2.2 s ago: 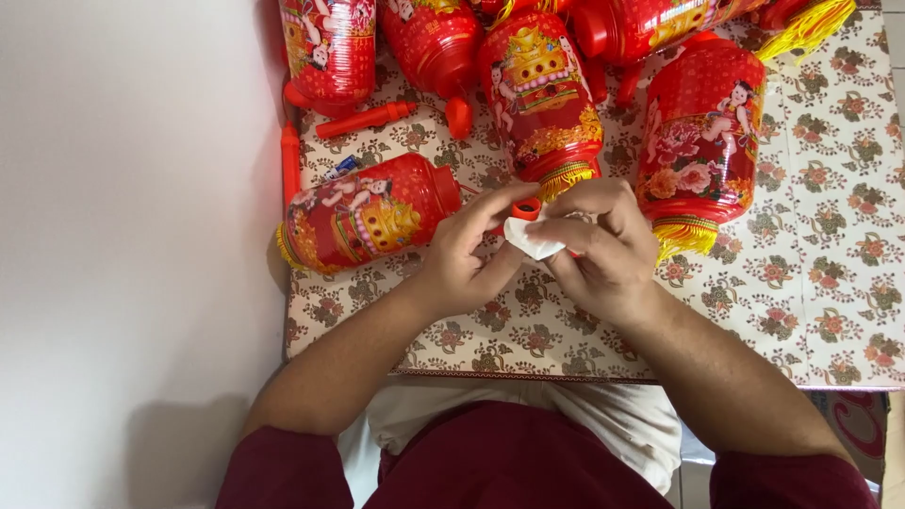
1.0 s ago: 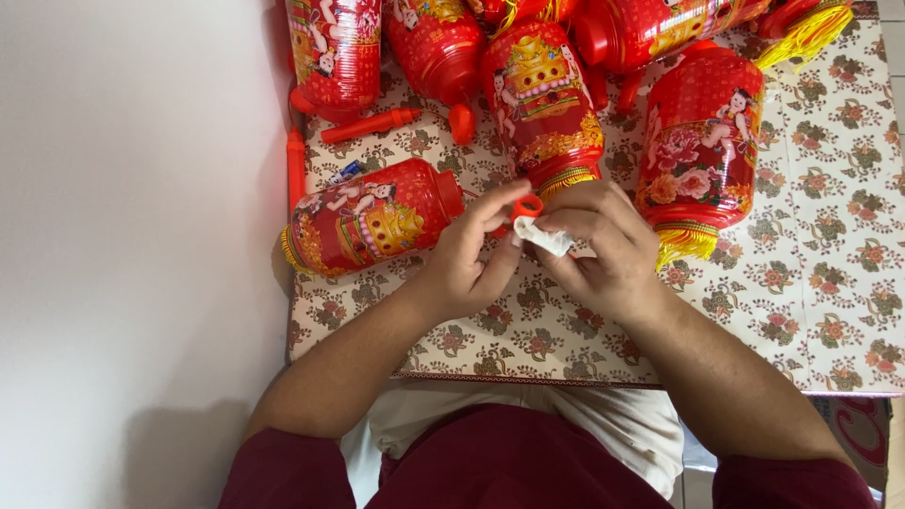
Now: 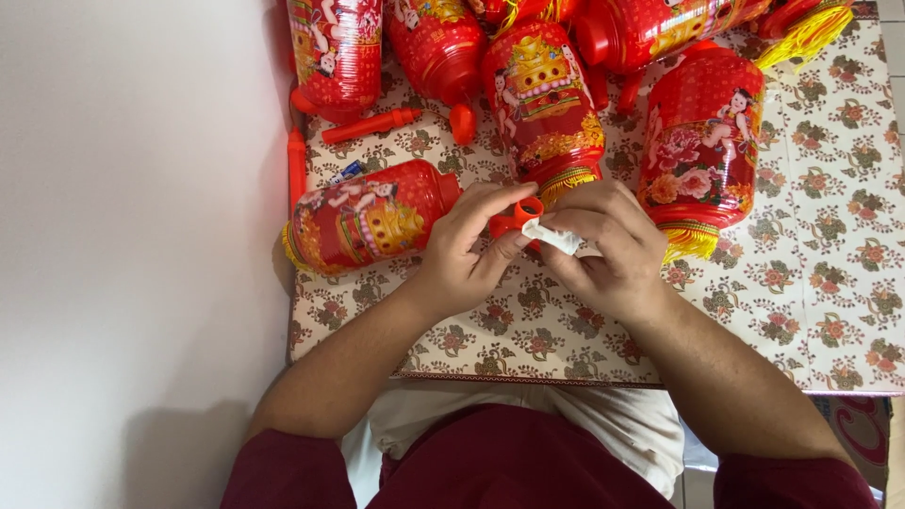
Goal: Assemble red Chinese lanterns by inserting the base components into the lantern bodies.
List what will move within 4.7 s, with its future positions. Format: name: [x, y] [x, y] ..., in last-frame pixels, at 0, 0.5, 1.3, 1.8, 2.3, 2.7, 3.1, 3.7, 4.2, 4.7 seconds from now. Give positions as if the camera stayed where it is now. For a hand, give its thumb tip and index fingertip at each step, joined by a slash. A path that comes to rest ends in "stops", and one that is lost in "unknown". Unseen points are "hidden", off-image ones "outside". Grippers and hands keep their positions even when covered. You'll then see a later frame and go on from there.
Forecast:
small red plastic lantern handle cap: [525, 213] [523, 211] [524, 210] [510, 217] [518, 211] [516, 210] [520, 212] [519, 208] [518, 211] [516, 230]
left hand: [526, 230]/[530, 182] [525, 228]/[526, 177] [522, 227]/[527, 182] [532, 226]/[526, 187] [530, 225]/[529, 186] [532, 225]/[528, 181] [532, 226]/[531, 185] [531, 225]/[528, 182] [532, 228]/[531, 184] [521, 247]/[538, 214]
right hand: [543, 225]/[540, 220] [544, 221]/[543, 218] [542, 227]/[541, 220] [539, 216]/[535, 210] [547, 209]/[539, 209] [542, 214]/[536, 215] [539, 209]/[528, 210] [542, 215]/[531, 215] [540, 214]/[531, 212] [529, 235]/[529, 234]

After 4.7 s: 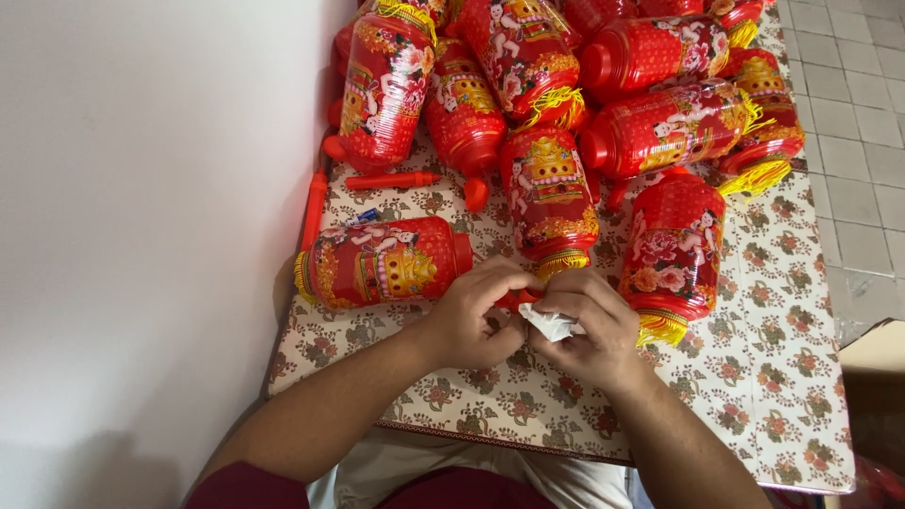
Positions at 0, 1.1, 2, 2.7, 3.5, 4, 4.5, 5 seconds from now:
small red plastic lantern handle cap: [519, 298] [528, 282] [529, 291] [521, 277] [527, 281] stops
left hand: [521, 315]/[541, 287] [519, 300]/[538, 263] [525, 309]/[547, 271] [516, 306]/[532, 259] [528, 301]/[540, 258] [533, 298]/[544, 259] [536, 300]/[543, 256] [530, 299]/[535, 259]
right hand: [531, 305]/[533, 304] [531, 299]/[531, 294] [531, 308]/[530, 303] [540, 303]/[542, 295] [544, 295]/[538, 292] [554, 304]/[548, 295] [540, 294]/[539, 291] [546, 293]/[546, 289]

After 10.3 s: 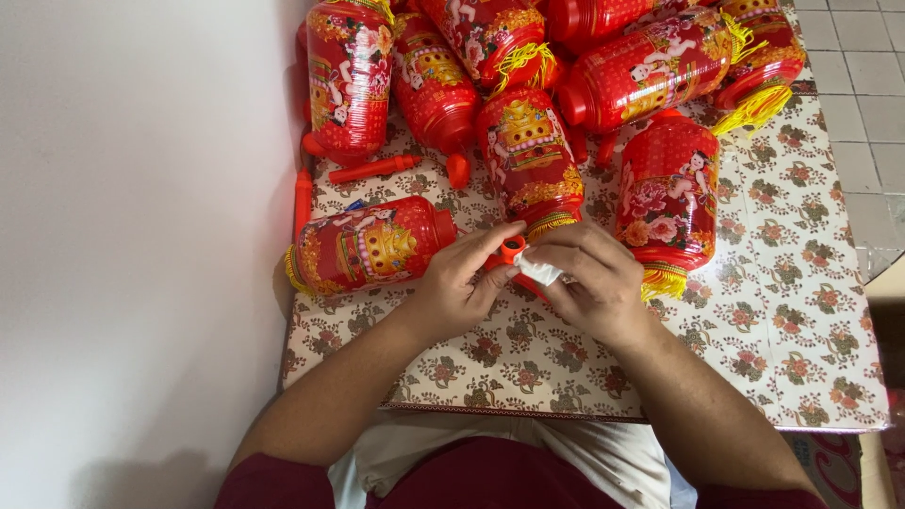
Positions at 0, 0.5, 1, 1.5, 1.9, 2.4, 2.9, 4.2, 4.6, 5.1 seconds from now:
left hand: [516, 266]/[520, 223] [518, 267]/[525, 223] [516, 270]/[522, 224] [513, 268]/[519, 221] [505, 266]/[506, 228] [505, 271]/[504, 234] [510, 276]/[511, 238] [511, 272]/[512, 234] stops

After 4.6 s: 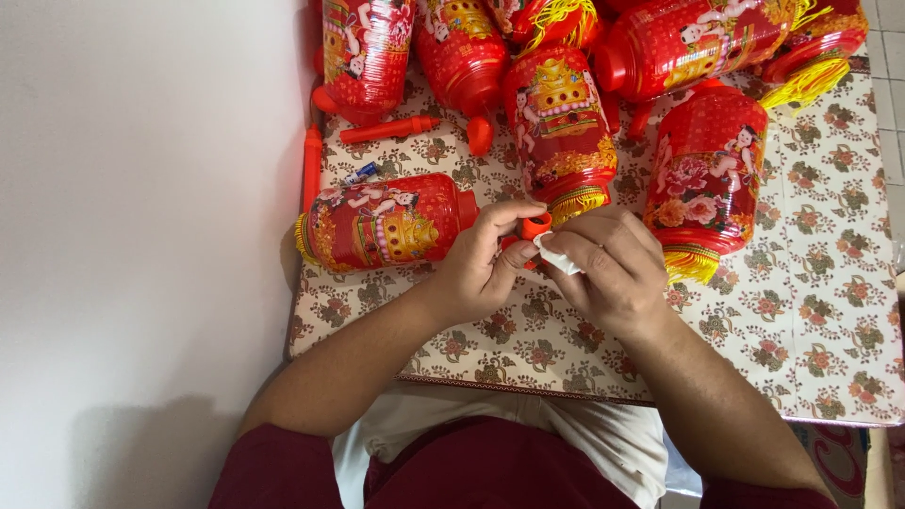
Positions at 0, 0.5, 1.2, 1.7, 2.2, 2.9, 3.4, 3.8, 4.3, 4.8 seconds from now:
crumpled white tissue: [557, 254] [576, 245] [567, 250] [563, 253] [571, 253] [565, 249] [565, 247] [559, 246] stops
left hand: [533, 244]/[539, 206] [530, 246]/[547, 204] [532, 236]/[537, 186] [534, 248]/[539, 207] [537, 254]/[542, 213] [545, 253]/[539, 210] [541, 245]/[544, 203] [542, 241]/[548, 200] [545, 240]/[548, 204] [548, 244]/[551, 210]
right hand: [545, 236]/[544, 238] [561, 226]/[558, 222] [553, 233]/[554, 232] [555, 238]/[552, 238] [563, 237]/[554, 237] [556, 234]/[552, 233] [557, 235]/[554, 231] [548, 233]/[547, 231] [548, 228]/[545, 228] [547, 236]/[548, 235]

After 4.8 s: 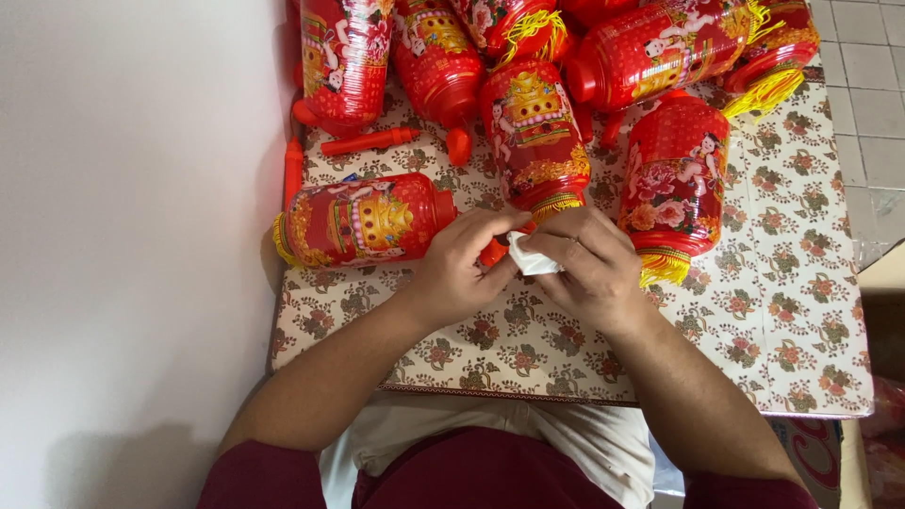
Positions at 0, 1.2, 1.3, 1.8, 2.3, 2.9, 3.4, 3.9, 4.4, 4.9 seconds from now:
crumpled white tissue: [533, 256] [535, 258] [538, 258] [548, 253] [548, 253] [579, 239] [560, 254] [561, 233] [557, 234] [547, 235]
left hand: [525, 252]/[526, 218] [530, 251]/[530, 224] [528, 255]/[527, 223] [517, 249]/[525, 202] [513, 247]/[522, 204] [508, 240]/[511, 210] stops
right hand: [523, 243]/[523, 242] [529, 245]/[528, 243] [531, 245]/[529, 242] [536, 234]/[536, 231] [530, 239]/[533, 235] [570, 231]/[560, 227] [538, 259]/[541, 238] [555, 229]/[555, 216] [545, 237]/[551, 214] [545, 236]/[539, 231]

